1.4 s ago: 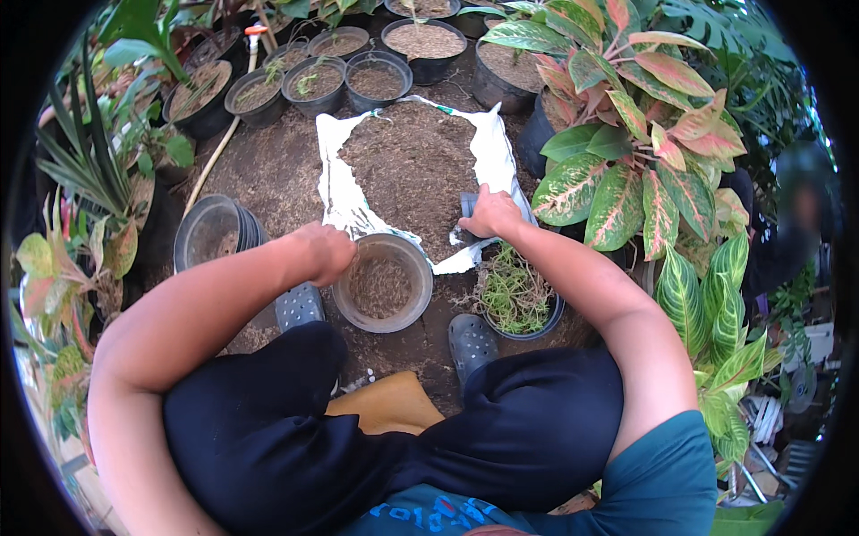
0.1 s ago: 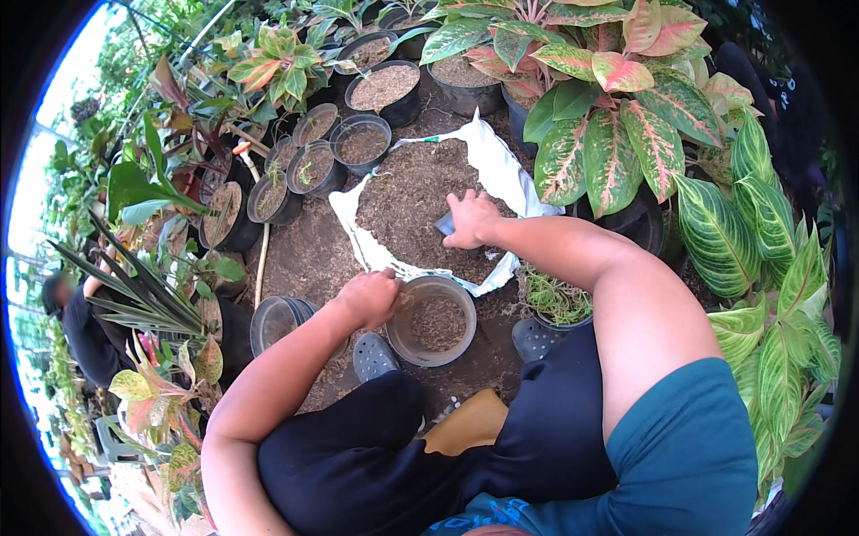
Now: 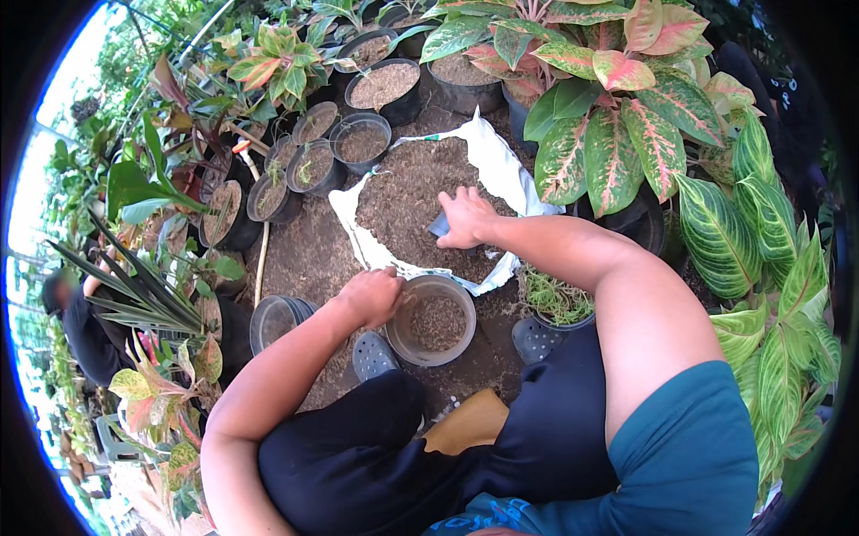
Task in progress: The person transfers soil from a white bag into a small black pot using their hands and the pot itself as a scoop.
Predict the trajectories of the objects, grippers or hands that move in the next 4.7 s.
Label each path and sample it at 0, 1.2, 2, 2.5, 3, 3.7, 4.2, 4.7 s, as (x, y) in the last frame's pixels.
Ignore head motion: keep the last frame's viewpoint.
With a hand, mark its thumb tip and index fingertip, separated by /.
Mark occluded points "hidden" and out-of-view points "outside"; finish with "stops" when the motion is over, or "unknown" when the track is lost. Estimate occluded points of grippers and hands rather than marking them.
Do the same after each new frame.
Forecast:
small black plastic pot: (447, 225) (476, 247) (466, 210) (449, 221) (438, 277) (432, 279) (436, 269) (442, 262)
left hand: (403, 296)/(394, 294) (389, 299)/(390, 294) (406, 301)/(392, 297) (384, 311)/(381, 307) (391, 324)/(378, 320) (383, 327)/(380, 320) (383, 323)/(388, 317) (390, 302)/(392, 303)
right hand: (442, 242)/(448, 200) (468, 248)/(488, 226) (468, 205)/(488, 190) (456, 209)/(464, 199) (446, 268)/(443, 236) (443, 281)/(431, 240) (446, 279)/(431, 235) (452, 276)/(438, 231)

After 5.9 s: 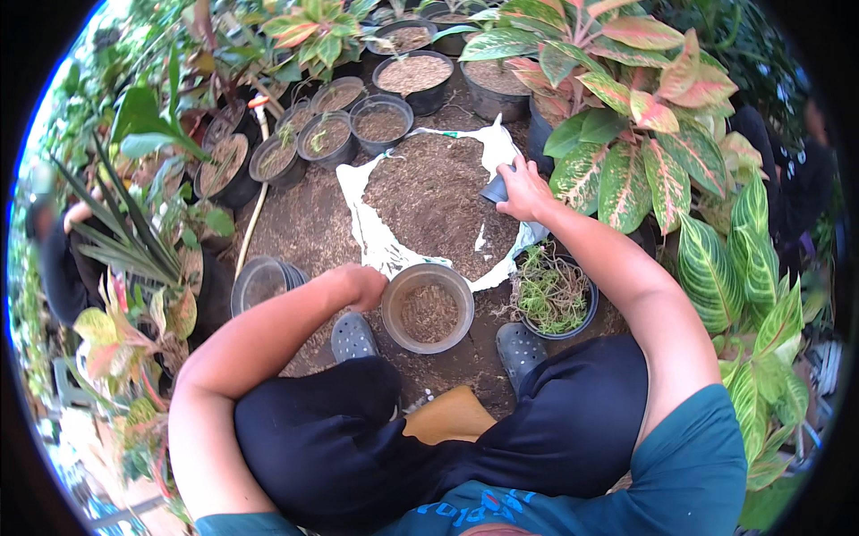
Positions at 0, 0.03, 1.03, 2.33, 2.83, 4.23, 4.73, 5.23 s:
small black plastic pot: (499, 189) (492, 186) (479, 249) (491, 207) (496, 230) (459, 211) (458, 256) (454, 257)
left hand: (365, 298)/(369, 297) (365, 299)/(368, 297) (365, 298)/(371, 295) (372, 297)/(379, 292) (373, 286)/(378, 283) (380, 297)/(371, 294) (372, 286)/(381, 283) (365, 294)/(365, 291)
right hand: (498, 208)/(497, 171) (496, 207)/(496, 170) (496, 271)/(472, 230) (506, 234)/(483, 195) (493, 259)/(500, 214) (467, 197)/(470, 181) (467, 232)/(448, 216) (463, 244)/(448, 221)

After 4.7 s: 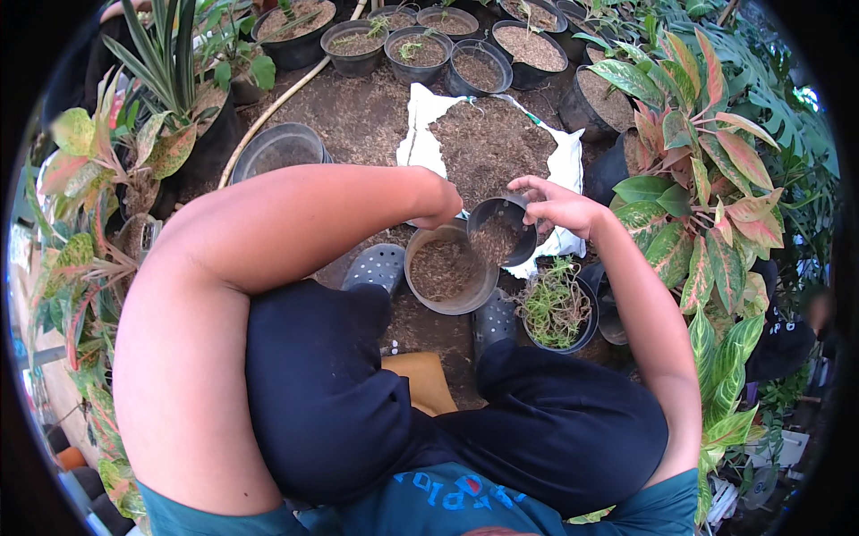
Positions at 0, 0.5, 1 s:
left hand: (409, 214)/(416, 215) (395, 218)/(395, 214) (397, 230)/(393, 211)
right hand: (526, 215)/(510, 189) (518, 223)/(509, 194) (502, 223)/(503, 191)

